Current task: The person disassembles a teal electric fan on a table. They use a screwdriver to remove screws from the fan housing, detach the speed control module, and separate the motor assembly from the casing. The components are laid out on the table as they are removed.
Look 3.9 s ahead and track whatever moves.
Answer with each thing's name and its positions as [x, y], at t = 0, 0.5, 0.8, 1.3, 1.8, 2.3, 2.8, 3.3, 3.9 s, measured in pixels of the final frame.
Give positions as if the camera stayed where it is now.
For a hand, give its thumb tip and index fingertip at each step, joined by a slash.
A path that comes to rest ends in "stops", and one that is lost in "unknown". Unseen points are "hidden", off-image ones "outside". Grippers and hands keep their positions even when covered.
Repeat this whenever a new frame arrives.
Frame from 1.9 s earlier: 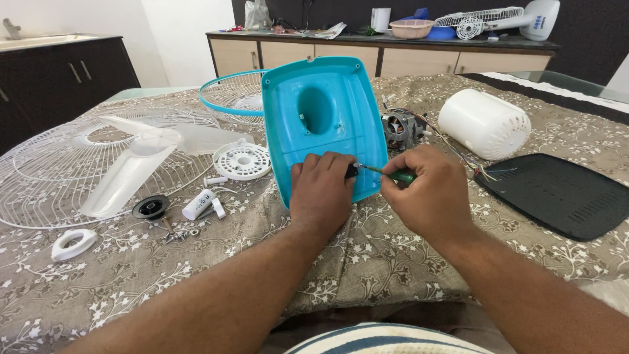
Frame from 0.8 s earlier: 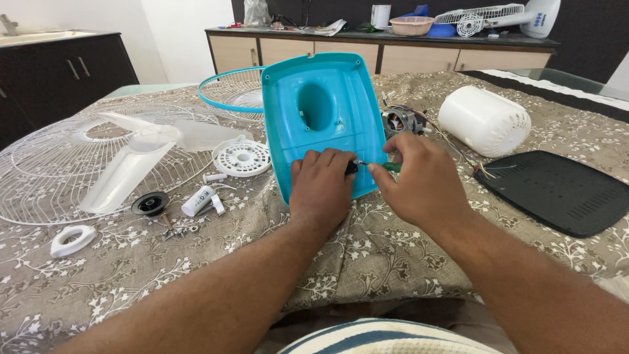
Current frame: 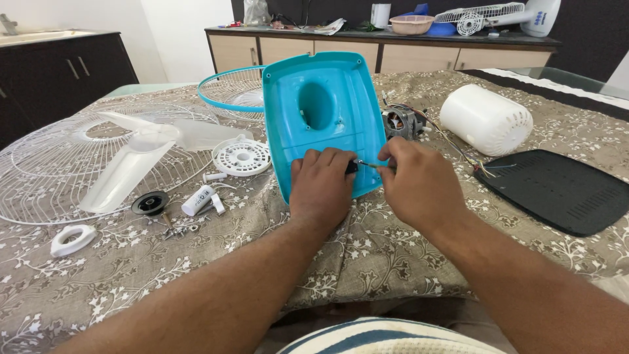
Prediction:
green screwdriver: [387, 168] [397, 184] hidden hidden hidden hidden [425, 210] stops
right hand: [379, 168]/[384, 158] [391, 186]/[388, 172] [387, 210]/[388, 195] [357, 163]/[367, 162] [360, 169]/[365, 156] [361, 168]/[364, 159] [362, 165]/[364, 160] [359, 163]/[367, 163] [363, 174]/[364, 171]

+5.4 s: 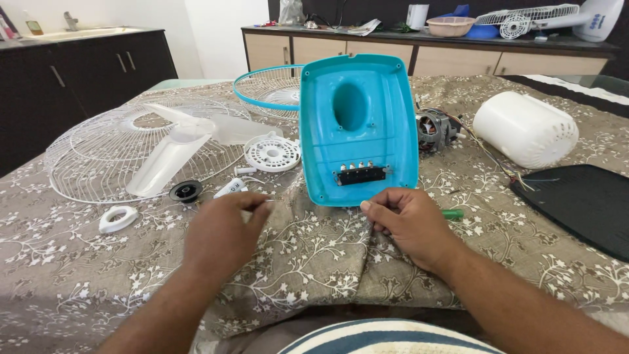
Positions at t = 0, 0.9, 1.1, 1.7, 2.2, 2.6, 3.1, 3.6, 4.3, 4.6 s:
black speed switch with white buttons: [362, 174] [362, 174] [362, 174] [366, 172] [362, 174] [365, 175] [367, 176] [365, 174] [378, 174] [384, 181]
left hand: [270, 206]/[266, 204] [297, 201]/[292, 190] [339, 195]/[339, 169] [350, 185]/[353, 163] [346, 185]/[348, 168] [350, 186]/[353, 168] [349, 187]/[354, 169] [349, 184]/[353, 168] [367, 194]/[378, 185] [390, 198]/[361, 147]
right hand: [365, 208]/[365, 215] [373, 199]/[372, 193] [381, 193]/[387, 176] [380, 195]/[393, 174] [375, 202]/[389, 170] [390, 192]/[393, 170] [386, 193]/[388, 176] [378, 199]/[379, 172] [395, 184]/[395, 177] [399, 187]/[403, 172]

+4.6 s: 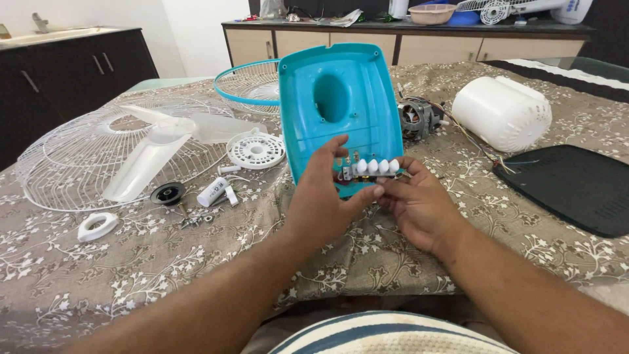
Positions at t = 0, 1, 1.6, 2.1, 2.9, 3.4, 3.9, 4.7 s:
black speed switch with white buttons: [370, 172] [350, 189] [353, 189] [367, 239] [361, 242] [368, 181] [358, 192] [353, 194]
left hand: [375, 190]/[343, 139] [349, 198]/[333, 179] [348, 196]/[334, 179] [351, 215]/[352, 200] [346, 227]/[347, 198] [330, 172]/[344, 186] [344, 190]/[334, 180] [351, 203]/[326, 178]
right hand: [385, 178]/[389, 163] [363, 199]/[361, 177] [373, 195]/[365, 177] [363, 220]/[361, 212] [349, 237]/[346, 204] [389, 180]/[388, 160] [375, 185]/[368, 175] [360, 202]/[370, 178]

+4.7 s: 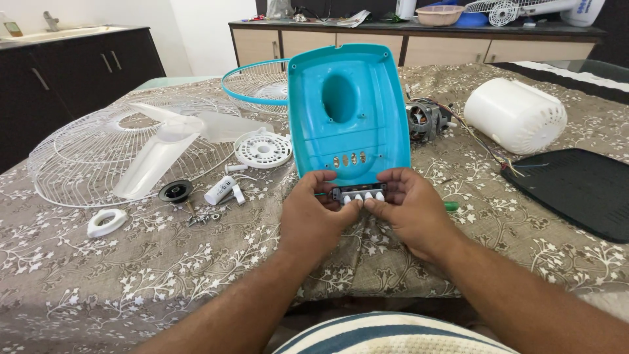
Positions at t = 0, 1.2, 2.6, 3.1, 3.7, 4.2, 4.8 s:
teal fan base: [348, 118] [348, 118] [348, 118] [348, 118] [348, 118] [348, 118] [384, 113]
black speed switch with white buttons: [360, 195] [359, 193] [358, 194] [256, 188] [143, 232] stops
left hand: [358, 204]/[333, 179] [352, 195]/[326, 170] [363, 198]/[353, 188] [256, 195]/[245, 185] [155, 234]/[127, 220] [309, 205]/[280, 166] [358, 158]/[346, 129]
right hand: [367, 203]/[377, 179] [375, 197]/[379, 174] [382, 181]/[380, 179] [362, 203]/[365, 199] [361, 205]/[363, 203] [399, 171]/[430, 146] [380, 185]/[412, 171]

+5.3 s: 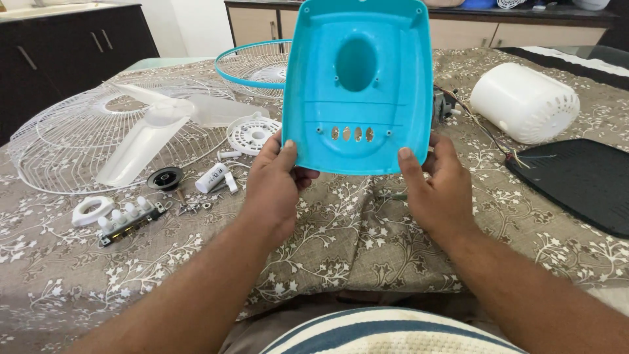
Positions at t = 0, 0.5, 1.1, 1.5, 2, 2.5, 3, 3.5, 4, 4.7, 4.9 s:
teal fan base: [357, 87] [252, 89] [313, 74] [343, 87] [360, 106] [351, 104] [351, 104] [350, 104] [350, 103] [347, 104] [343, 104]
white motor cover: [524, 103] [524, 103] [524, 103] [524, 103] [524, 103] [494, 93] [498, 92] [504, 96] [498, 95] [513, 95] [519, 65]
left hand: [290, 142]/[298, 131] [240, 161]/[258, 145] [272, 137]/[283, 134] [282, 132]/[287, 117] [285, 137]/[292, 129] [293, 134]/[286, 131] [300, 137]/[286, 133] [300, 139]/[285, 135] [300, 139]/[285, 135] [302, 144]/[279, 133] [303, 144]/[276, 131]
right hand: [402, 152]/[419, 139] [402, 152]/[413, 147] [416, 146]/[425, 151] [499, 117]/[516, 118] [528, 118]/[568, 110] [506, 129]/[553, 104] [495, 129]/[545, 98] [503, 131]/[544, 95] [514, 123]/[526, 118] [513, 108]/[549, 108] [521, 83]/[566, 81]

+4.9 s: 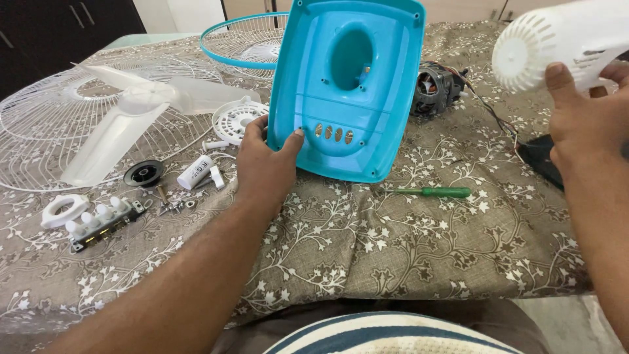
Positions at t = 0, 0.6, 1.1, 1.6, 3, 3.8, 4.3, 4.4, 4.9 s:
teal fan base: [345, 88] [323, 89] [323, 89] [340, 75] [311, 99] [332, 90] [338, 83] [343, 84] [344, 83]
white motor cover: [558, 42] [401, 27] [219, 26] [245, 15] [253, 13] stops
metal fan motor with wires: [435, 89] [435, 89] [435, 89] [435, 89] [435, 89] [435, 89] [435, 89] [417, 67] [432, 74]
left hand: [299, 134]/[269, 118] [299, 103]/[271, 79] [241, 47]/[206, 61] [238, 11]/[243, 37] [260, 114]/[251, 108] [282, 106]/[273, 103] [294, 117]/[270, 109] [296, 118]/[271, 109] [299, 120]/[278, 117]
right hand: [549, 64]/[600, 61] [420, 93]/[482, 11] [361, 127]/[406, 32] [369, 136]/[417, 55] [354, 174]/[380, 116] [400, 111]/[389, 117] [400, 79]/[374, 84] [404, 80]/[381, 78] [421, 87]/[413, 94]

